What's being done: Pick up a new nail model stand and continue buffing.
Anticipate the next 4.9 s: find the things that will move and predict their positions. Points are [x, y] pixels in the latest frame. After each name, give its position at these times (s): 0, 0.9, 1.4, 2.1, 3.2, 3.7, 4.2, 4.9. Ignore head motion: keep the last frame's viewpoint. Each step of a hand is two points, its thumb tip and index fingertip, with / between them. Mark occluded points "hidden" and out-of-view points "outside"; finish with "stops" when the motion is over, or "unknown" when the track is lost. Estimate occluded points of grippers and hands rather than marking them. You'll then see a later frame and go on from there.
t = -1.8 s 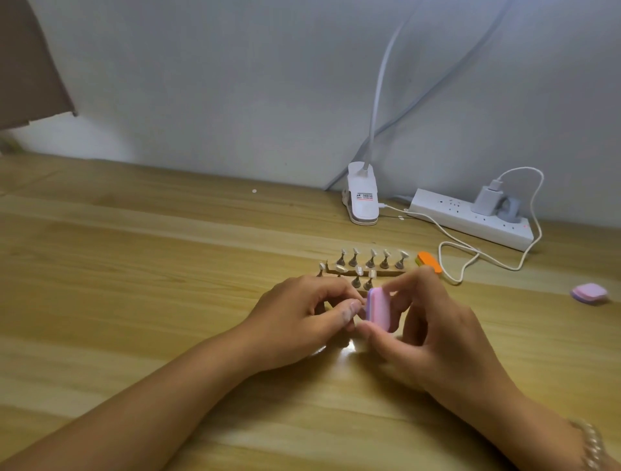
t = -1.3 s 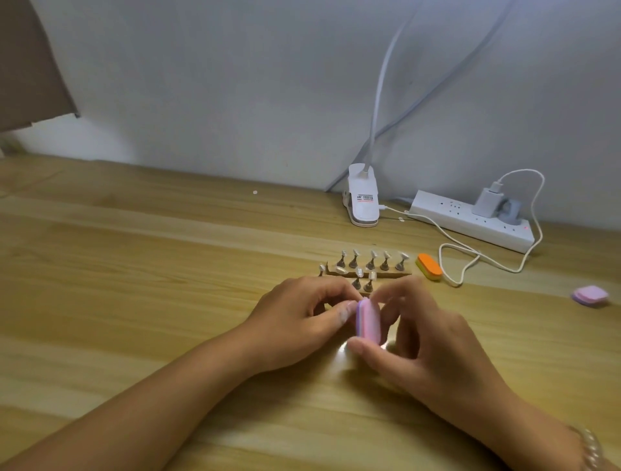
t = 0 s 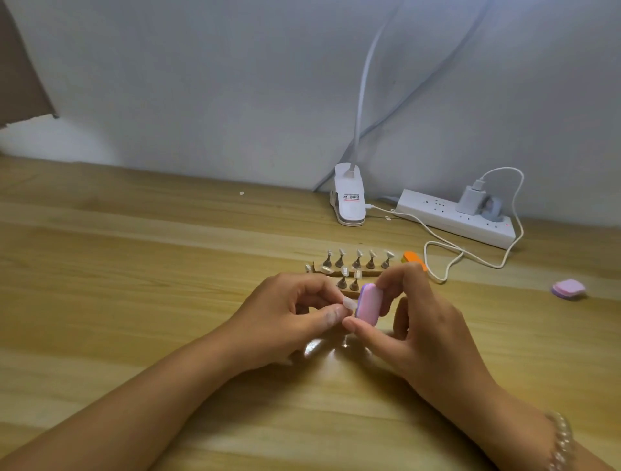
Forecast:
pink and purple nail buffer block: [369, 304] [356, 317] [367, 302] [354, 317] [344, 327] [361, 308] [354, 316] [349, 300]
left hand: [345, 309]/[347, 314] [343, 314]/[354, 318] [344, 311]/[351, 313] [341, 308]/[353, 315] [339, 300]/[349, 308] [343, 305]/[353, 315] [341, 304]/[353, 311] [338, 294]/[348, 304]
right hand: [345, 326]/[381, 293] [336, 341]/[368, 307] [346, 316]/[368, 295] [335, 341]/[360, 303] [339, 352]/[348, 314] [346, 329]/[361, 296] [337, 336]/[354, 301] [347, 325]/[358, 307]

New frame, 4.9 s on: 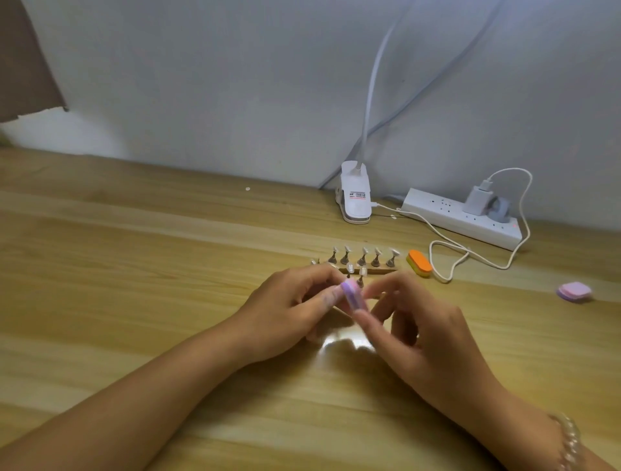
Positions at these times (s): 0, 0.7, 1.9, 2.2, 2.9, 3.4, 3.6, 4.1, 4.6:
pink and purple nail buffer block: [354, 296] [358, 312] [440, 292] [429, 296] [422, 301] [411, 307] [410, 313] [406, 311] [396, 284]
small metal stand with nail tip: hidden hidden [400, 275] [391, 282] [392, 286] [381, 277] stops
small metal stand with nail tip: [361, 277] [361, 277] [361, 277] [361, 277] [361, 277] [375, 293] [382, 303] [370, 304] [363, 296]
wooden nail stand base strip: hidden hidden [342, 287] [344, 289] [348, 295] [349, 298] [345, 288] [350, 287] [356, 286]
left hand: [343, 290]/[353, 300] [348, 302]/[358, 310] [321, 275]/[310, 251] [323, 286]/[325, 267] [329, 299]/[332, 284] [329, 301]/[333, 284] [327, 288]/[327, 268] [370, 324]/[368, 310] [355, 306]/[366, 310]
right hand: [352, 321]/[364, 303] [348, 321]/[358, 295] [396, 281]/[398, 273] [393, 284]/[391, 273] [387, 293]/[384, 275] [374, 308]/[375, 294] [371, 311]/[379, 302] [357, 307]/[371, 308] [387, 299]/[370, 276]

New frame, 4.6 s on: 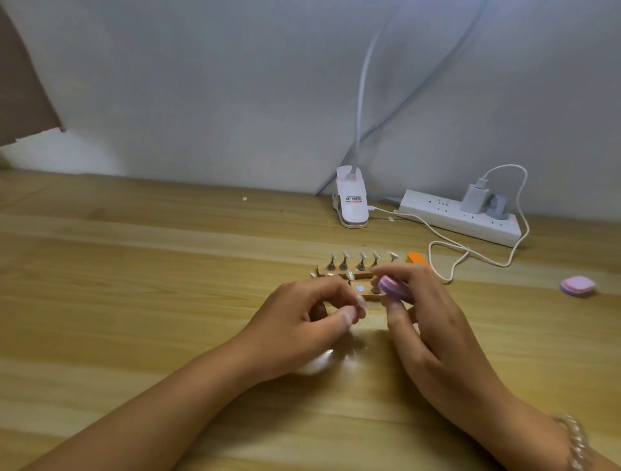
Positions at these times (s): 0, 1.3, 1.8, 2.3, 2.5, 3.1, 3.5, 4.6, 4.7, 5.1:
pink and purple nail buffer block: [395, 288] [360, 320] [387, 280] [372, 299] [369, 305] [373, 301] [359, 325] [358, 325] [376, 300] [360, 323]
left hand: [354, 312]/[366, 316] [354, 304]/[358, 314] [347, 300]/[356, 309] [354, 304]/[360, 312] [353, 305]/[359, 317] [354, 306]/[363, 317] [353, 308]/[363, 319] [353, 302]/[364, 313] stops
right hand: [386, 304]/[368, 281] [345, 342]/[359, 309] [370, 299]/[378, 265] [353, 321]/[377, 294] [350, 325]/[376, 298] [354, 322]/[379, 294] [340, 348]/[370, 314] [337, 349]/[373, 312] [350, 323]/[387, 297] [337, 346]/[373, 310]

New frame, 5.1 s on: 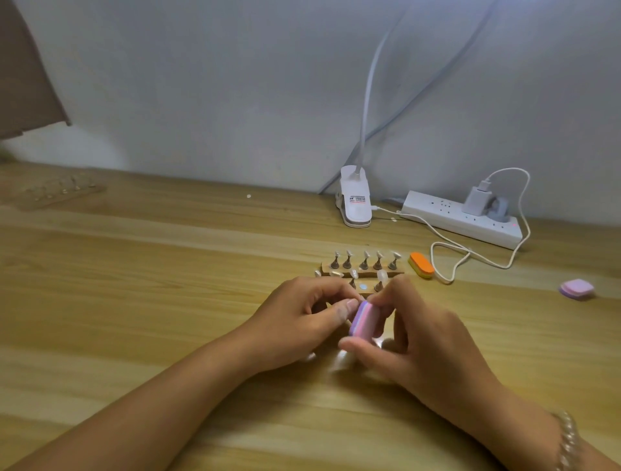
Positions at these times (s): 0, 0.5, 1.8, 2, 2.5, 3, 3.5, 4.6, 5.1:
pink and purple nail buffer block: [364, 320] [370, 307] [391, 280] [383, 289] [378, 298] [363, 309] [391, 287] [383, 306] [376, 309]
left hand: [357, 299]/[366, 311] [359, 302]/[365, 309] [357, 299]/[363, 306] [360, 305]/[364, 312] [360, 306]/[366, 314] [355, 301]/[366, 309] [357, 302]/[362, 307] [360, 321]/[364, 325] [359, 311]/[362, 314]
right hand: [342, 342]/[377, 308] [350, 322]/[377, 301] [376, 291]/[394, 273] [364, 308]/[384, 285] [356, 315]/[384, 298] [348, 337]/[374, 310] [367, 302]/[396, 276] [356, 312]/[394, 309] [350, 322]/[387, 306]

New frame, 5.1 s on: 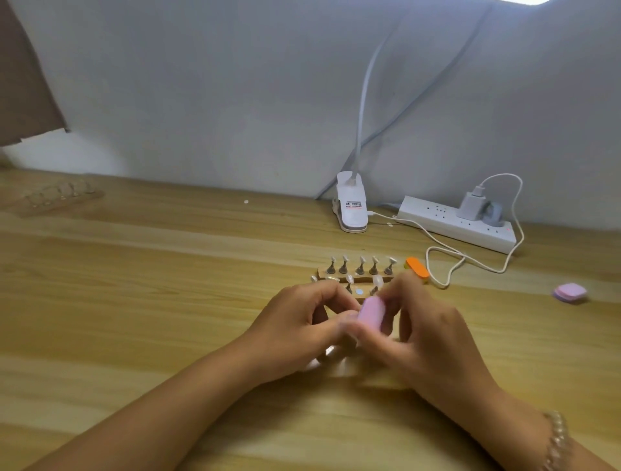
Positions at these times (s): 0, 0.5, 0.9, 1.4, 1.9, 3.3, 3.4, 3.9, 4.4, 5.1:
pink and purple nail buffer block: [371, 314] [367, 299] [373, 295] [371, 290] [366, 294] [368, 301] [372, 300] [373, 298] [374, 297] [361, 314]
left hand: [355, 316]/[358, 319] [356, 306]/[363, 313] [355, 304]/[362, 313] [349, 299]/[354, 312] [352, 302]/[358, 307] [352, 300]/[357, 319] [353, 299]/[355, 322] [355, 306]/[359, 325] [354, 306]/[360, 323] [351, 301]/[358, 320]
right hand: [345, 328]/[382, 311] [366, 308]/[360, 292] [357, 308]/[366, 290] [372, 309]/[370, 277] [363, 313]/[359, 277] [352, 325]/[380, 293] [351, 324]/[380, 292] [351, 314]/[377, 293] [354, 316]/[377, 290] [346, 338]/[372, 304]

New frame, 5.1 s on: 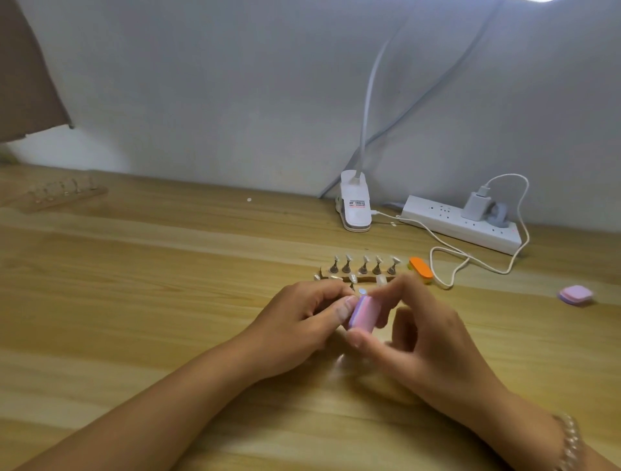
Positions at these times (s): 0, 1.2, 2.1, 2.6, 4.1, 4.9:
pink and purple nail buffer block: [365, 314] [378, 303] [383, 291] [376, 299] [368, 305] [374, 307]
small metal stand with nail tip: hidden [362, 309] [354, 296] [359, 300] hidden hidden
left hand: [355, 301]/[362, 320] [358, 303]/[363, 322] [343, 293]/[355, 303] [354, 297]/[357, 308] [355, 300]/[359, 315] [357, 314]/[356, 317]
right hand: [349, 338]/[376, 304] [357, 318]/[377, 293] [367, 308]/[386, 284] [361, 312]/[381, 288] [355, 324]/[373, 299] [353, 323]/[378, 303]

